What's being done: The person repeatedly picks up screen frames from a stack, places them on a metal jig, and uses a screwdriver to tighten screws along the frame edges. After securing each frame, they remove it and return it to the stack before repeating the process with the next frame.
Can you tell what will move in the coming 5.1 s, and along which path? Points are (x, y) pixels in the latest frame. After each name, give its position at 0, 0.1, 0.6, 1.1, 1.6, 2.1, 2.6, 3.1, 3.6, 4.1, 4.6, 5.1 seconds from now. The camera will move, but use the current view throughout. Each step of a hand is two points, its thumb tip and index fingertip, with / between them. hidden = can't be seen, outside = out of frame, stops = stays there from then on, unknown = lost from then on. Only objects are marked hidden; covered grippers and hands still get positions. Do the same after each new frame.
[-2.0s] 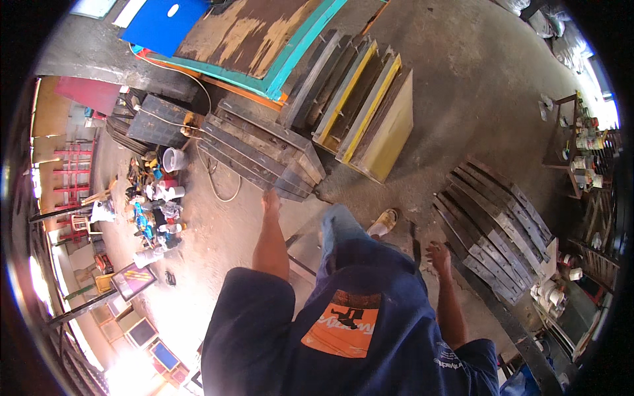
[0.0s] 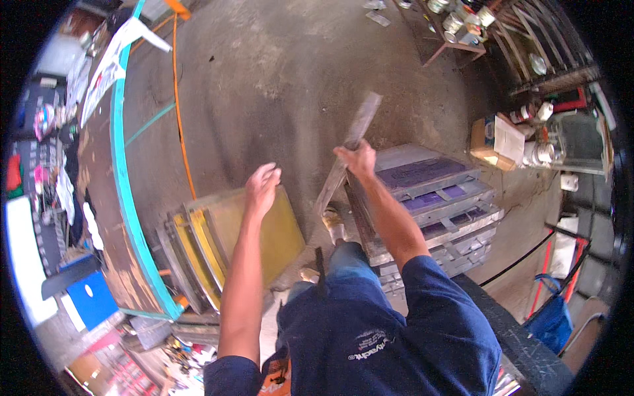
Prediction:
wooden screen frame with purple mesh and red print: (348, 153) (330, 158) (265, 194) (151, 322) outside outside outside outside outside stops
screwdriver with red and white handle: hidden hidden hidden hidden (397, 391) (397, 391) (397, 391) (397, 391) (397, 391) (400, 390) (401, 388) outside
flat metal bracket: hidden hidden hidden (295, 374) outside outside (398, 390) outside stops
left hand: (276, 170)/(275, 167) (287, 124)/(286, 134) (213, 184)/(214, 184) outside outside outside/(436, 395) (440, 393)/(440, 381) (435, 389)/(441, 385) (411, 377)/(413, 374) (414, 383)/(415, 380) (414, 378)/(414, 375) outside
right hand: (340, 148)/(353, 146) (310, 160)/(327, 153) (290, 225)/(300, 210) (250, 271)/(238, 269) outside outside outside outside (385, 383)/(377, 384) (389, 386)/(386, 388) (386, 383)/(385, 387) outside

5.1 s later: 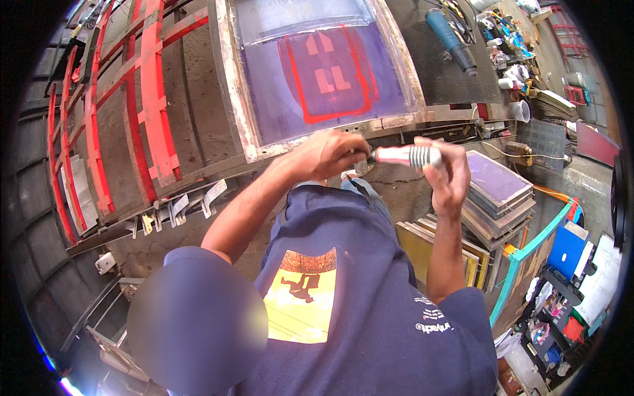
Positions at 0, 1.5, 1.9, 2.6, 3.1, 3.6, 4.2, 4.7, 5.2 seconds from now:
screwdriver with red and white handle: (394, 155) (369, 126) (373, 115) (336, 84) (354, 103) (354, 93) (355, 103) (349, 99) (352, 156)
left hand: (361, 161)/(362, 155) (377, 132)/(365, 106) (393, 164)/(357, 154) (372, 244)/(365, 243) (377, 259)/(378, 255) (418, 260)/(419, 257) (348, 193)/(331, 188) (371, 103)/(360, 93) (321, 119)/(312, 90)
right hand: (423, 166)/(431, 144) (378, 109)/(396, 96) (393, 98)/(385, 84) (333, 68)/(318, 51) (362, 84)/(341, 74) (359, 68)/(344, 67) (356, 82)/(344, 67) (356, 86)/(354, 67) (371, 153)/(377, 127)

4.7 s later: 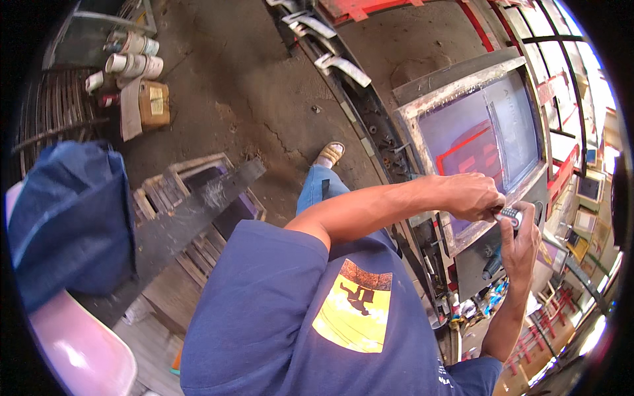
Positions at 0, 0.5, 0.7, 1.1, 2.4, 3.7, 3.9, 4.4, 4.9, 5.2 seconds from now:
screwdriver with red and white handle: (500, 213) (469, 232) (481, 238) (480, 236) (474, 210) (486, 228) (487, 241) (450, 260) (441, 260) (443, 264)
left hand: (485, 222)/(490, 212) (470, 186)/(488, 173) (478, 215)/(501, 211) (464, 234)/(479, 231) (460, 209)/(468, 203) (462, 226)/(488, 220) (444, 199)/(458, 195) (425, 190)/(430, 189) (416, 188)/(421, 183) (398, 178)/(407, 172)
right hand: (505, 214)/(514, 208) (467, 240)/(481, 236) (480, 245)/(496, 239) (483, 242)/(496, 239) (481, 222)/(497, 219) (488, 236)/(498, 230) (487, 243)/(499, 239) (446, 272)/(457, 263) (441, 270)/(444, 257) (442, 271)/(444, 261)

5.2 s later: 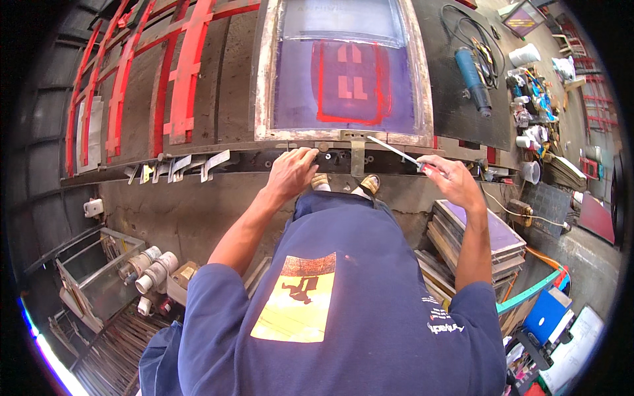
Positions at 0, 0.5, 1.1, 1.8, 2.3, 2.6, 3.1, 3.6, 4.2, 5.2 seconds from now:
screwdriver with red and white handle: (422, 164) (418, 151) (392, 116) (374, 120) (375, 104) (379, 104) (387, 119) (384, 119) (398, 110) (405, 111)
left hand: (317, 164)/(317, 153) (358, 141)/(380, 135) (365, 133)/(382, 120) (366, 134)/(376, 123) (378, 124)/(382, 110) (373, 132)/(382, 113) (379, 134)/(389, 120) (383, 129)/(391, 112) (402, 131)/(406, 110) (398, 127)/(408, 104)
right hand: (428, 170)/(421, 161) (426, 155)/(422, 147) (387, 115)/(398, 106) (378, 126)/(387, 108) (361, 94)/(377, 104) (375, 92)/(377, 96) (389, 122)/(399, 107) (387, 117)/(397, 96) (398, 121)/(407, 103) (401, 117)/(408, 103)

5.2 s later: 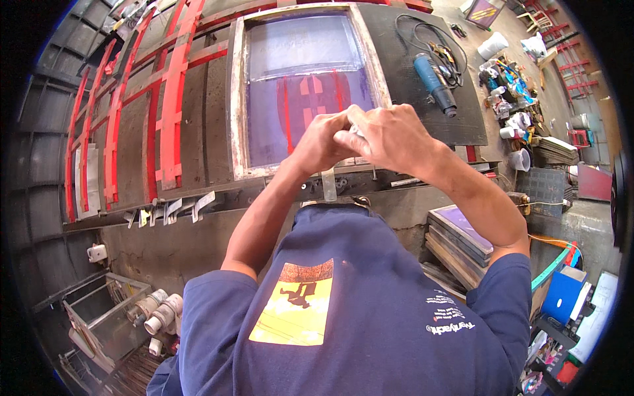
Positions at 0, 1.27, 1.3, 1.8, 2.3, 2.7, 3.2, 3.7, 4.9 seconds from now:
screwdriver with red and white handle: (355, 132) (366, 138) (367, 138) (407, 165) (392, 182) (392, 181) stops
flat metal bracket: (329, 185) (329, 185) (329, 185) (329, 185) (329, 185) (329, 185) (329, 185) (325, 188) (171, 220)
left hand: (356, 147)/(361, 124) (374, 158)/(368, 126) (377, 160)/(371, 127) (339, 169)/(337, 161) (332, 164)/(328, 160) (328, 166)/(324, 159) (330, 166)/(323, 161) (331, 165)/(326, 159) (162, 224)/(165, 224)
right hand: (353, 138)/(359, 123) (358, 148)/(362, 125) (357, 148)/(362, 125) (419, 161)/(418, 155) (406, 178)/(405, 176) (403, 184)/(412, 172) (398, 184)/(411, 170) (325, 186)/(325, 190) (281, 194)/(280, 188)

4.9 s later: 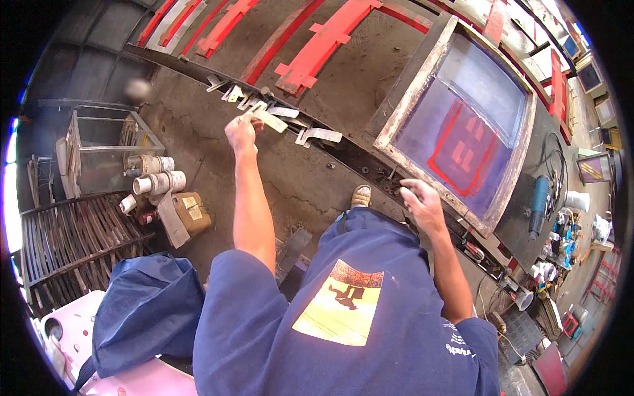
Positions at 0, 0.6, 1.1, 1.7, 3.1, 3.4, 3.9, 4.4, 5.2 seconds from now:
wooden screen frame with purple mesh and red print: (466, 121) (461, 122) (519, 124) (532, 338) (471, 330) stops
gray screen frame with dark purple mesh: hidden hidden hidden hidden hidden hidden (277, 349) (255, 313) (255, 311)
left hand: (251, 113)/(254, 116) (379, 95)/(363, 95) (441, 80)/(432, 102) unknown
right hand: (403, 191)/(402, 184) (500, 201)/(495, 209) (525, 236)/(510, 233) (463, 336)/(462, 331) (366, 285)/(363, 274) (371, 280)/(370, 275) (289, 329)/(285, 323) (222, 297)/(219, 292) (234, 308)/(236, 298)

